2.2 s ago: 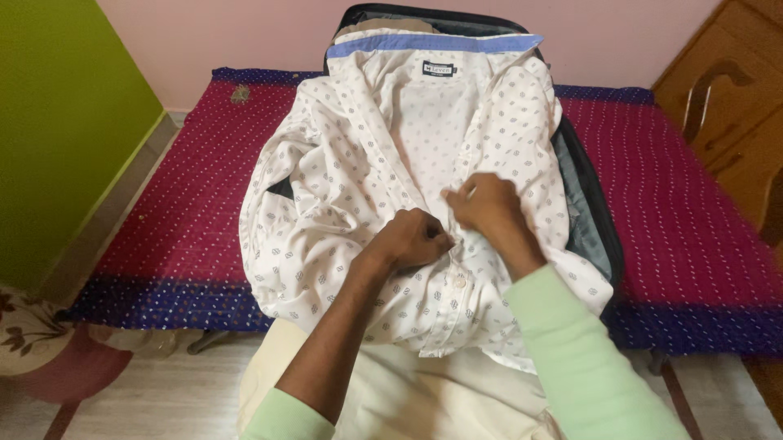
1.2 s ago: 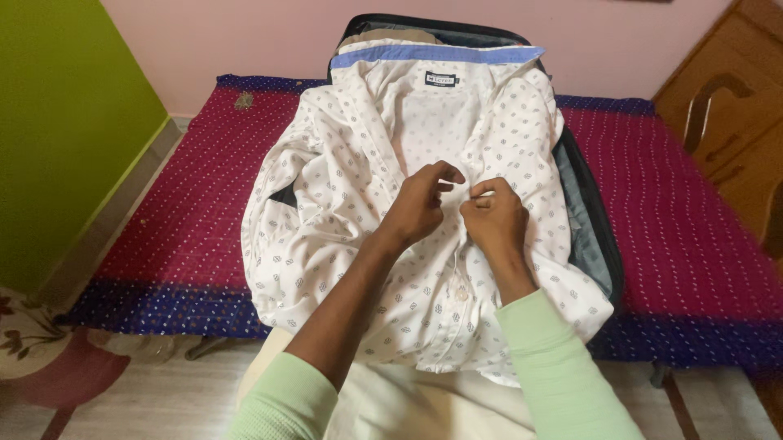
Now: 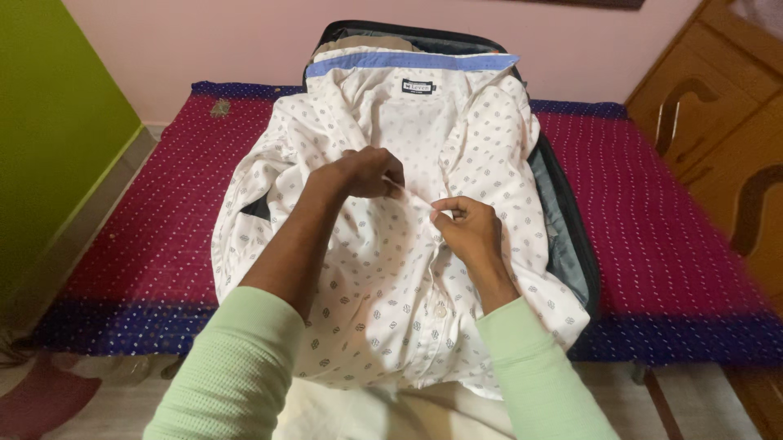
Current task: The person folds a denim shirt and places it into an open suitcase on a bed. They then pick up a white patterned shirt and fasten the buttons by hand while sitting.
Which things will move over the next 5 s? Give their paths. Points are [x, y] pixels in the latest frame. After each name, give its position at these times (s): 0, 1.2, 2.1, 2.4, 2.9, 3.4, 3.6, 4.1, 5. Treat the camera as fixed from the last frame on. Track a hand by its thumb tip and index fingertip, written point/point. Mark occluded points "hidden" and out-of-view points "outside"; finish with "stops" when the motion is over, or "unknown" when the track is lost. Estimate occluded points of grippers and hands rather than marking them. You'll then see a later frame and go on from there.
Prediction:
left hand: [400, 197]/[400, 188] [420, 184]/[419, 179] [424, 191]/[425, 178] [423, 196]/[435, 173] [421, 205]/[428, 189] [420, 199]/[418, 188] [420, 193]/[417, 185] [421, 191]/[423, 171] [416, 208]/[411, 204]
right hand: [433, 217]/[435, 210] [451, 188]/[455, 174] [432, 197]/[440, 176] [432, 201]/[440, 176] [424, 203]/[439, 182] [428, 198]/[443, 188] [429, 197]/[438, 187] [432, 198]/[432, 196] [435, 169]/[435, 165]

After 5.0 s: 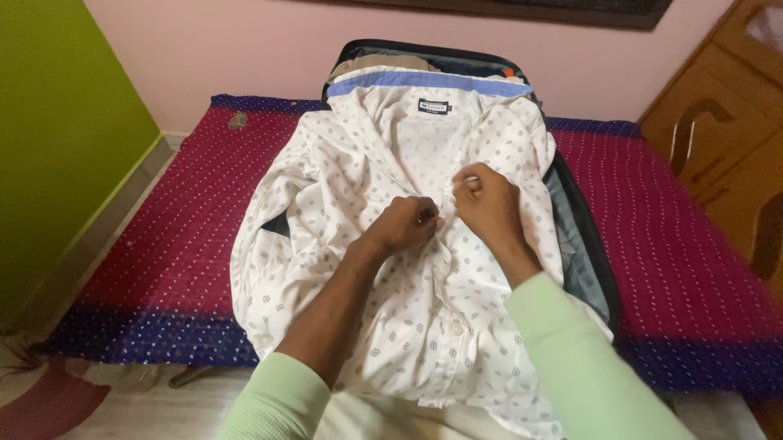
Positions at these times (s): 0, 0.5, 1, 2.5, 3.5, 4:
left hand: [437, 224]/[432, 220] [417, 203]/[420, 181] [433, 179]/[439, 165] [426, 174]/[423, 180] [428, 178]/[425, 187] [431, 179]/[427, 188]
right hand: [458, 186]/[458, 182] [459, 205]/[460, 196] [466, 179]/[465, 160] [445, 185]/[454, 176] [442, 186]/[440, 184] [436, 185]/[440, 183]

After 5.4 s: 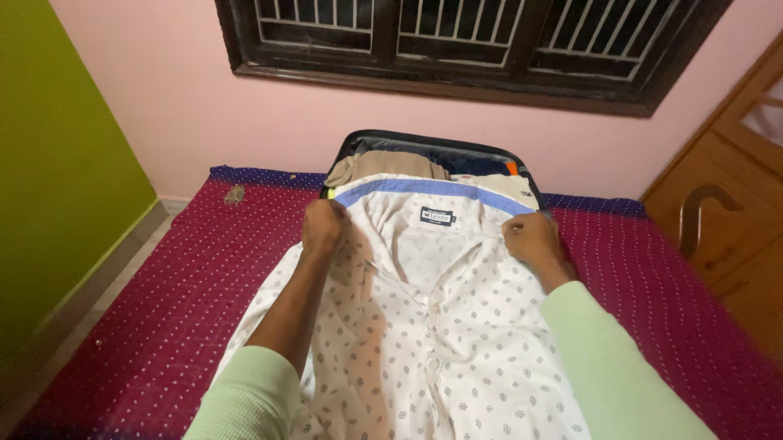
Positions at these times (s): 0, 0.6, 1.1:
white patterned shirt: [414, 354] [423, 336] [416, 346]
left hand: [342, 209]/[341, 207] [415, 184]/[417, 167] [422, 247]/[420, 245]
right hand: [509, 228]/[504, 226] [463, 193]/[461, 182] [436, 244]/[448, 245]

